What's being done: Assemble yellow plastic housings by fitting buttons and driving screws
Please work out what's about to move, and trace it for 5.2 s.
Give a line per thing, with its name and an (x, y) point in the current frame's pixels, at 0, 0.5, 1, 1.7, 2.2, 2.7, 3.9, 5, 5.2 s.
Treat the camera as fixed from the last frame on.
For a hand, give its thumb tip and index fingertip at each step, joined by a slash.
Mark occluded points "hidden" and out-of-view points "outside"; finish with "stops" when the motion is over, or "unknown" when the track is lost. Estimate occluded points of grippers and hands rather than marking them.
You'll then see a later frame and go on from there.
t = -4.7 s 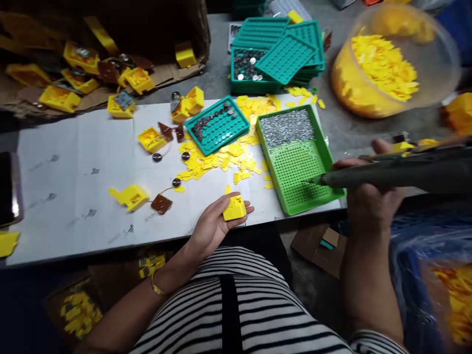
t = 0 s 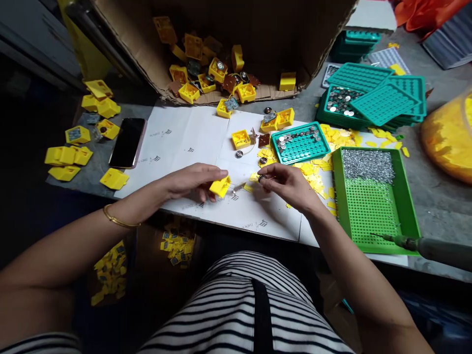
yellow plastic housing: (220, 186) (238, 214) (254, 221) (263, 220) (266, 221) (265, 219) (267, 238) (266, 228) (266, 219)
small brown and grey circuit board: (239, 187) (251, 201) (255, 201) (260, 197) (271, 195) (273, 196) (288, 219) (282, 216) (277, 234)
small round wired speaker: (261, 178) (273, 209) (274, 210) (273, 216) (269, 224) (269, 223) (269, 243) (269, 232) (269, 221)
left hand: (228, 175)/(228, 183) (234, 202)/(247, 211) (251, 214)/(256, 212) (257, 209)/(268, 206) (264, 213)/(271, 204) (274, 226)/(273, 206) (282, 231)/(282, 232) (276, 221)/(278, 217) (267, 212)/(274, 204)
right hand: (260, 181)/(258, 176) (278, 212)/(272, 205) (278, 214)/(273, 208) (276, 218)/(273, 212) (275, 226)/(273, 224) (276, 224)/(271, 223) (292, 214)/(282, 210) (284, 225)/(282, 209) (287, 229)/(275, 228)

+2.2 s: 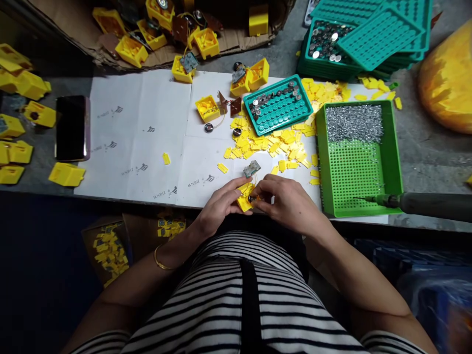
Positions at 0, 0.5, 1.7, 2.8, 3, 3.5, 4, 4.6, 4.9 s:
yellow plastic housing: (246, 197) (245, 195) (247, 213) (247, 204) (246, 194) (241, 191) (240, 191) (240, 189) (236, 187)
small brown and grey circuit board: (251, 168) (253, 169) (268, 192) (262, 189) (258, 208) (248, 204) (250, 206) (245, 204) (244, 205)
small round wired speaker: (251, 199) (250, 198) (250, 218) (251, 207) (250, 196) (248, 191) (248, 191) (245, 188) (244, 187)
left hand: (242, 188)/(251, 178) (254, 201)/(253, 179) (262, 205)/(263, 206) (256, 195)/(260, 191) (245, 186)/(255, 178) (248, 179)/(249, 176) (243, 193)/(248, 174) (237, 181)/(243, 171) (241, 187)/(242, 172)
right hand: (256, 201)/(254, 199) (256, 198)/(252, 198) (270, 186)/(261, 182) (262, 198)/(259, 182) (267, 202)/(253, 203) (254, 214)/(249, 213) (258, 208)/(246, 200) (256, 211)/(242, 201) (255, 208)/(237, 202)

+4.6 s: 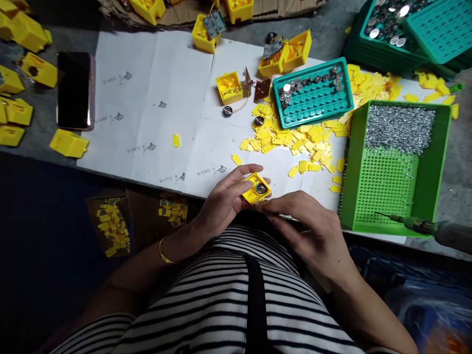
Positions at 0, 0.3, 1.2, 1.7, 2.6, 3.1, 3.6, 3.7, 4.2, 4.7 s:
grey electric screwdriver: (450, 234) (450, 234) (450, 234) (450, 234) (450, 234) outside outside outside outside outside
yellow plastic housing: (256, 189) (252, 187) (252, 191) (252, 192) (252, 189) (256, 189) (297, 201) (298, 202) (322, 212) (323, 211)
small brown and grey circuit board: (260, 206) (259, 208) (255, 212) (255, 208) (251, 190) (257, 189) (298, 201) (299, 203) (323, 212) (324, 211)
left hand: (255, 180)/(261, 169) (258, 187)/(260, 170) (256, 187)/(263, 170) (255, 191)/(265, 173) (258, 196)/(260, 172) (261, 188)/(263, 172) (304, 200)/(300, 187) (311, 202)/(304, 186) (337, 214)/(326, 200) (337, 213)/(327, 200)
right hand: (272, 217)/(260, 205) (273, 215)/(255, 206) (271, 220)/(254, 217) (271, 212)/(258, 206) (261, 189)/(254, 189) unknown

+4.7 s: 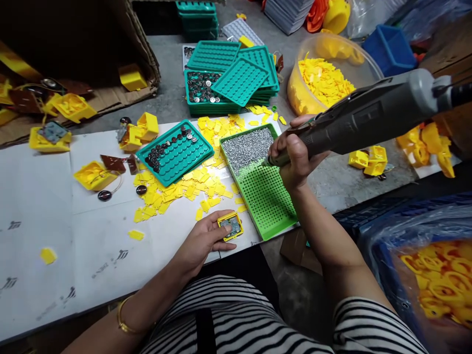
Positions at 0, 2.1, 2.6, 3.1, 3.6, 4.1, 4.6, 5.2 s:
grey electric screwdriver: (361, 118) (318, 210) (373, 192) (356, 188) stops
yellow plastic housing: (230, 226) (228, 223) (217, 231) (198, 246) (161, 255) (162, 249) (141, 224) (133, 221)
small brown and grey circuit board: (231, 226) (228, 223) (218, 231) hidden hidden hidden hidden hidden
left hand: (236, 224)/(234, 213) (234, 223)/(238, 216) (205, 215)/(220, 213) (188, 237)/(202, 221) (161, 254)/(173, 228) (160, 247)/(171, 224) (131, 218)/(137, 207) (127, 220)/(131, 203)
right hand: (292, 129)/(278, 113) (197, 268)/(233, 230) (322, 211)/(323, 190) unknown

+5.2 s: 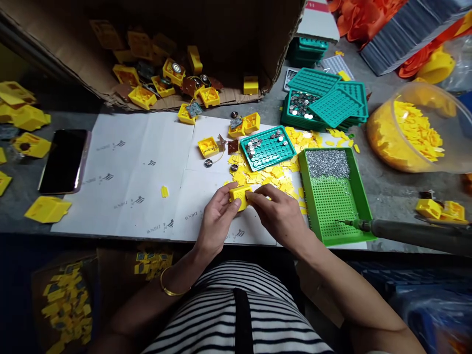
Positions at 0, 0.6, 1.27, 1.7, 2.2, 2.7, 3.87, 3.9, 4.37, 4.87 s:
yellow plastic housing: (240, 197) (242, 204) (236, 197) (233, 198) (234, 202) (236, 208) (229, 224) (229, 224) (237, 213) (242, 215)
small yellow battery cover: hidden hidden hidden hidden hidden hidden (250, 178) (250, 178) (254, 204) (241, 208)
left hand: (242, 195)/(237, 183) (243, 202)/(241, 189) (232, 195)/(232, 186) (235, 194)/(234, 184) (238, 201)/(233, 191) (242, 210)/(239, 196) (232, 226)/(226, 209) (232, 225)/(226, 209) (231, 208)/(236, 200) (241, 212)/(243, 202)
right hand: (253, 199)/(246, 194) (253, 201)/(251, 201) (257, 157)/(253, 158) (243, 195)/(243, 196) (247, 204)/(244, 204) (247, 209)/(249, 205) (253, 183)/(247, 180) (252, 182)/(247, 181) (254, 205)/(250, 199) (246, 214)/(244, 216)

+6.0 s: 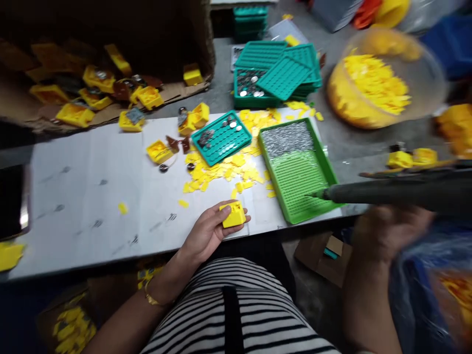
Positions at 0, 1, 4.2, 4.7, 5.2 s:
grey electric screwdriver: (406, 192) (435, 122) (423, 188) stops
yellow plastic housing: (232, 214) (259, 219) hidden hidden hidden
yellow plastic housing: (159, 151) (159, 151) (144, 174) (148, 184) (151, 195)
small brown circuit board with speaker: (173, 144) (173, 144) (155, 160) (158, 171) (160, 182)
small yellow battery cover: (235, 208) (259, 212) hidden hidden hidden
left hand: (233, 204)/(237, 203) (265, 210)/(263, 208) (155, 180)/(154, 164) unknown
right hand: (373, 197)/(385, 169) (369, 121)/(358, 105) unknown

